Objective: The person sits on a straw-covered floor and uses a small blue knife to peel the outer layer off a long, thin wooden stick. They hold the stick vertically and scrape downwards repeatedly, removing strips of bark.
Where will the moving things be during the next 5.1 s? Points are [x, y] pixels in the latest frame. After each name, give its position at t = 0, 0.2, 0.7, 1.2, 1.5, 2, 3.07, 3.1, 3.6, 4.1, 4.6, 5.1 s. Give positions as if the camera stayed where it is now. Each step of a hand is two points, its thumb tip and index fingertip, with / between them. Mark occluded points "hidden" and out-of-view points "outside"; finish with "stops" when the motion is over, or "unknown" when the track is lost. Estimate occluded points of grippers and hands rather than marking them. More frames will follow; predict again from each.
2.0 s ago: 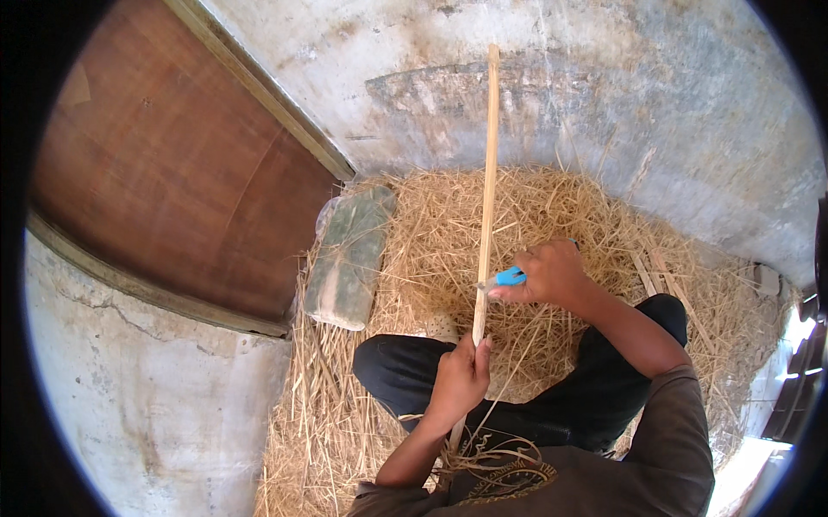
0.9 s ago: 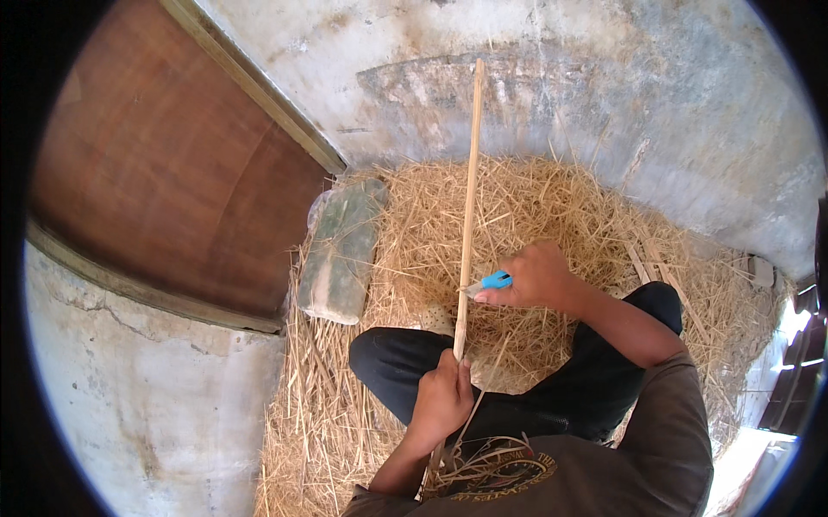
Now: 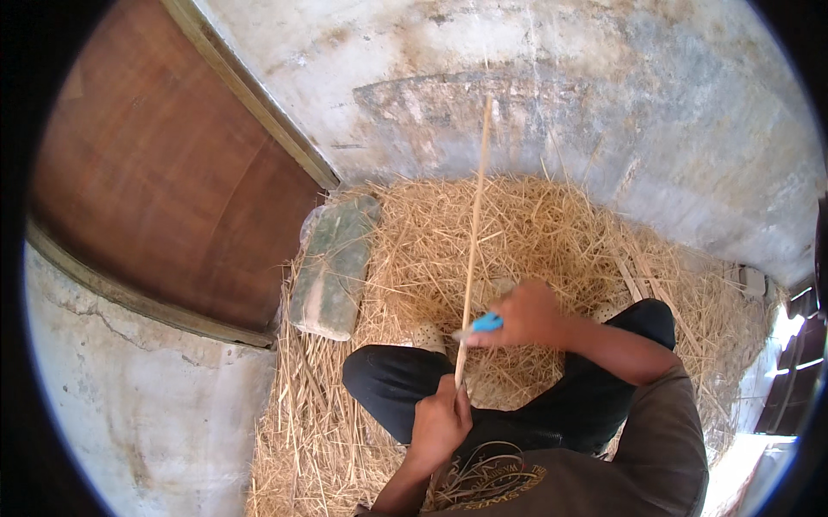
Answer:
long thin wooden stick: [468, 291] [476, 275] [479, 274] [490, 282] [489, 273] [491, 280] [530, 293] [529, 293] [507, 294] [479, 254] [494, 266] [488, 273]
small blue knife: [485, 324] [497, 302] [504, 298] [504, 292] [510, 280] [514, 267] [584, 151] [585, 151] [639, 154] [531, 270] [502, 299] [505, 288]
left hand: [466, 387]/[458, 390] [471, 379]/[465, 381] [476, 376]/[475, 373] [480, 387]/[480, 383] [475, 387]/[471, 383] [475, 387]/[468, 383] [484, 429]/[483, 422] [484, 431]/[483, 424] [470, 428]/[469, 420] [475, 354]/[478, 331] [479, 362]/[469, 326] [469, 367]/[462, 332]
right hand: [474, 345]/[511, 320] [484, 323]/[523, 299] [489, 320]/[525, 300] [490, 308]/[525, 293] [495, 298]/[531, 289] [496, 288]/[536, 276] [566, 159]/[599, 171] [569, 156]/[603, 167] [624, 143]/[644, 171] [517, 293]/[547, 275] [489, 323]/[531, 297] [491, 315]/[528, 295]

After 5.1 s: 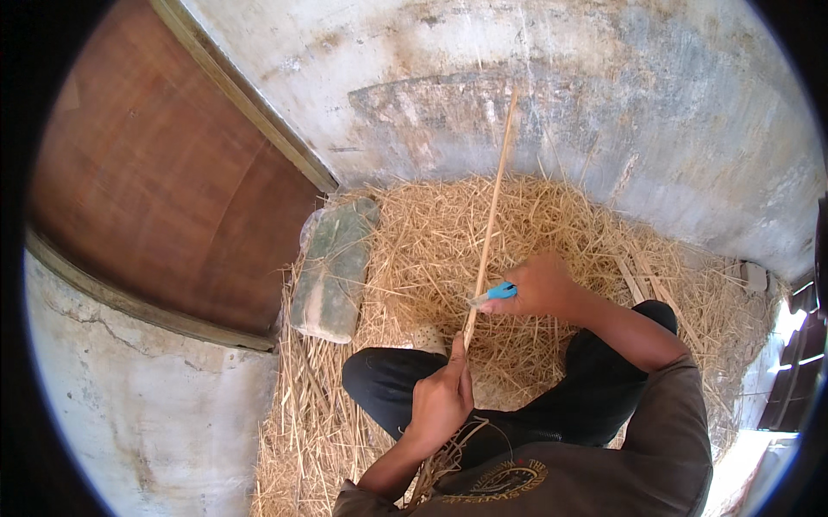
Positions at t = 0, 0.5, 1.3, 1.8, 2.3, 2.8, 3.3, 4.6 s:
long thin wooden stick: [481, 278] [492, 277] [494, 305] [486, 273] [492, 292] [499, 291] [534, 305] [491, 278]
small blue knife: [499, 292] [505, 286] [625, 178] [504, 299] [505, 302] [518, 270] [580, 167] [500, 322]
left hand: [464, 371]/[457, 338] [470, 389]/[465, 355] [470, 435]/[464, 409] [482, 368]/[481, 341] [484, 376]/[481, 351] [484, 395]/[479, 370] [493, 439]/[488, 412] [474, 381]/[467, 351]
right hand: [486, 320]/[523, 299] [493, 293]/[527, 279] [610, 163]/[628, 195] [496, 320]/[530, 299] [492, 311]/[528, 296] [504, 277]/[540, 267] [564, 167]/[594, 186] [492, 336]/[525, 312]

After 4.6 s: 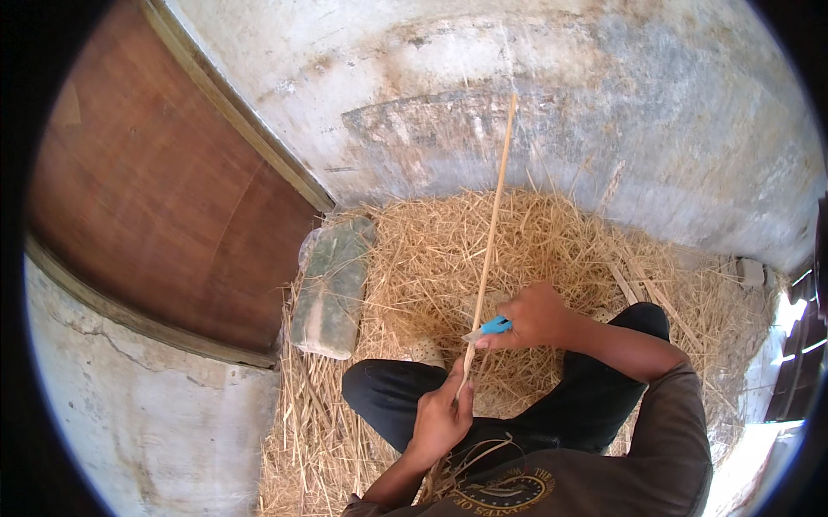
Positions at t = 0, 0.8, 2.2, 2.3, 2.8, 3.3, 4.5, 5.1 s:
long thin wooden stick: [483, 284] [487, 290] [553, 334] [534, 327] [483, 266] [480, 277] [488, 281] [503, 296]
small blue knife: [493, 327] [509, 266] [622, 163] [624, 179] [501, 316] [504, 277] [499, 300] [534, 225]
left hand: [469, 385]/[461, 357] [473, 398]/[465, 367] [477, 465]/[483, 462] [465, 458]/[475, 464] [470, 367]/[472, 342] [471, 380]/[463, 351] [477, 394]/[468, 367] [481, 422]/[472, 392]
right hand: [485, 341]/[517, 317] [493, 285]/[533, 275] [606, 152]/[625, 179] [608, 167]/[628, 193] [491, 334]/[526, 316] [486, 307]/[524, 293] [487, 312]/[523, 296] [515, 233]/[553, 239]

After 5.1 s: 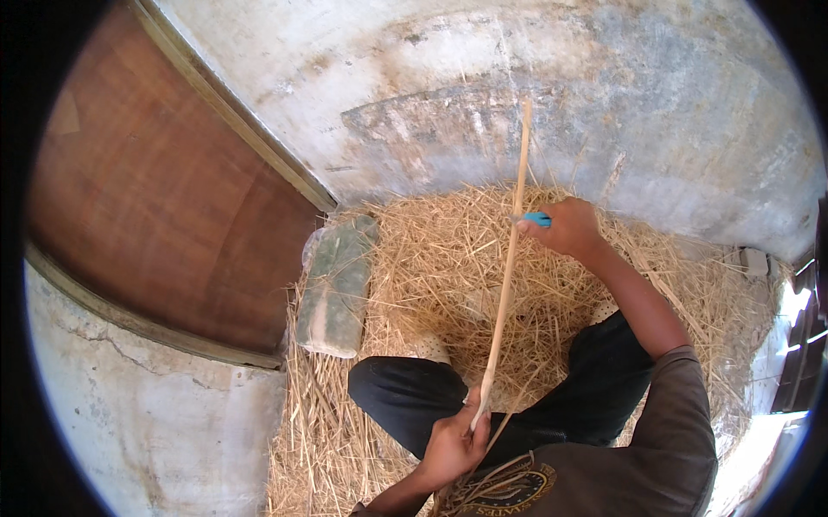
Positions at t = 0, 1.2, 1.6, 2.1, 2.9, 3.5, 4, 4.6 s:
long thin wooden stick: [506, 291] [503, 291] [502, 290] [516, 304] [486, 332] [478, 258] [485, 273] [484, 278]
small blue knife: [536, 220] [528, 243] [533, 227] [561, 180] [529, 244] [493, 306] [510, 260] [499, 288]
left hand: [487, 417]/[477, 388] [477, 426]/[468, 393] [477, 426]/[469, 393] [482, 440]/[475, 408] [459, 448]/[461, 437] [469, 356]/[470, 337] [469, 374]/[463, 350] [472, 377]/[470, 361]
right hand: [517, 228]/[555, 233] [511, 259]/[550, 251] [515, 239]/[554, 235] [543, 182]/[575, 197] [629, 172]/[646, 196] [484, 328]/[519, 306] [489, 292]/[527, 276] [487, 306]/[521, 289]

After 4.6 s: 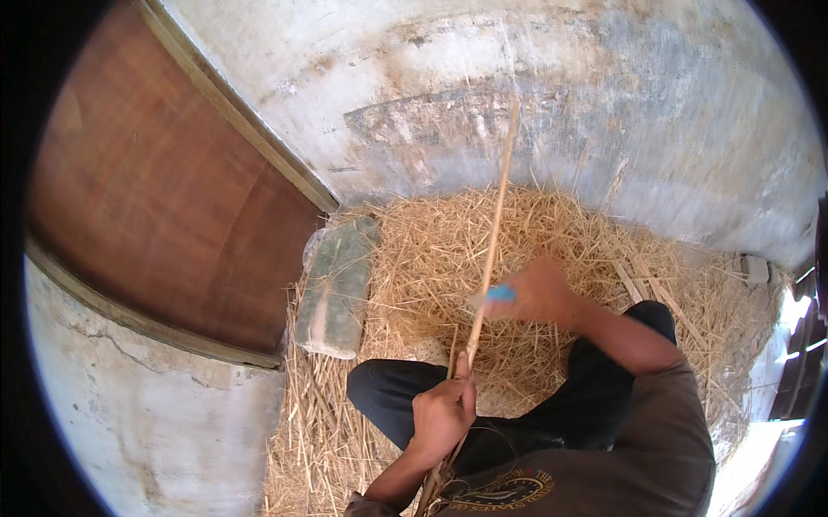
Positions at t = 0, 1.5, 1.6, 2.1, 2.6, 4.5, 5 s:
long thin wooden stick: [485, 284] [511, 330] [554, 348] [458, 252] [493, 288] [510, 295] [480, 292]
small blue knife: [499, 295] [567, 193] [563, 201] [529, 263] [510, 267] [551, 172] [594, 211]
left hand: [471, 382]/[469, 367] [475, 453]/[472, 440] [459, 460]/[455, 451] [454, 371]/[454, 347] [475, 389]/[475, 373] [461, 450]/[461, 466] [468, 408]/[468, 386]
right hand: [487, 312]/[522, 295] [563, 193]/[589, 194] [605, 184]/[621, 198] [518, 274]/[547, 272] [488, 302]/[531, 292] [538, 179]/[569, 182] [574, 210]/[601, 229]

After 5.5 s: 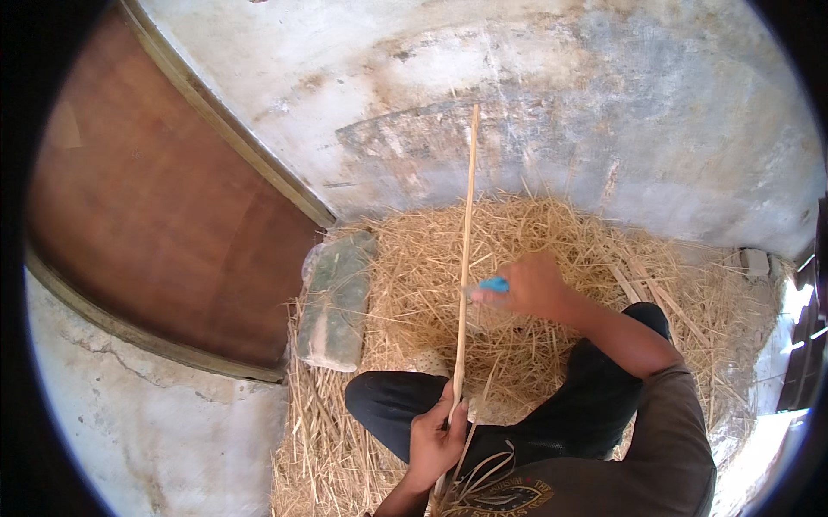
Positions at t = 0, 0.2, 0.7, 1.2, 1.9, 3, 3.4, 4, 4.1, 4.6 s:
long thin wooden stick: [463, 291] [469, 292] [478, 309] [522, 329] [510, 291] [472, 287] [492, 290] [511, 294] [522, 301] [479, 303]
small blue knife: [492, 286] [487, 325] [494, 302] [567, 187] [538, 238] [491, 324] [509, 271] [538, 194] [553, 162] [538, 249]
left hand: [463, 403]/[455, 381] [467, 406]/[457, 381] [471, 425]/[461, 398] [490, 455]/[486, 431] [501, 398]/[502, 374] [483, 382]/[482, 364] [497, 389]/[497, 367] [507, 409]/[507, 393] [511, 419]/[513, 403] [483, 394]/[489, 381]
right hand: [475, 305]/[517, 292] [475, 345]/[513, 324] [481, 323]/[522, 304] [548, 184]/[582, 206] [512, 242]/[528, 255] [485, 343]/[519, 315] [494, 295]/[531, 278] [519, 199]/[558, 206] [534, 165]/[571, 180] [516, 255]/[552, 262]

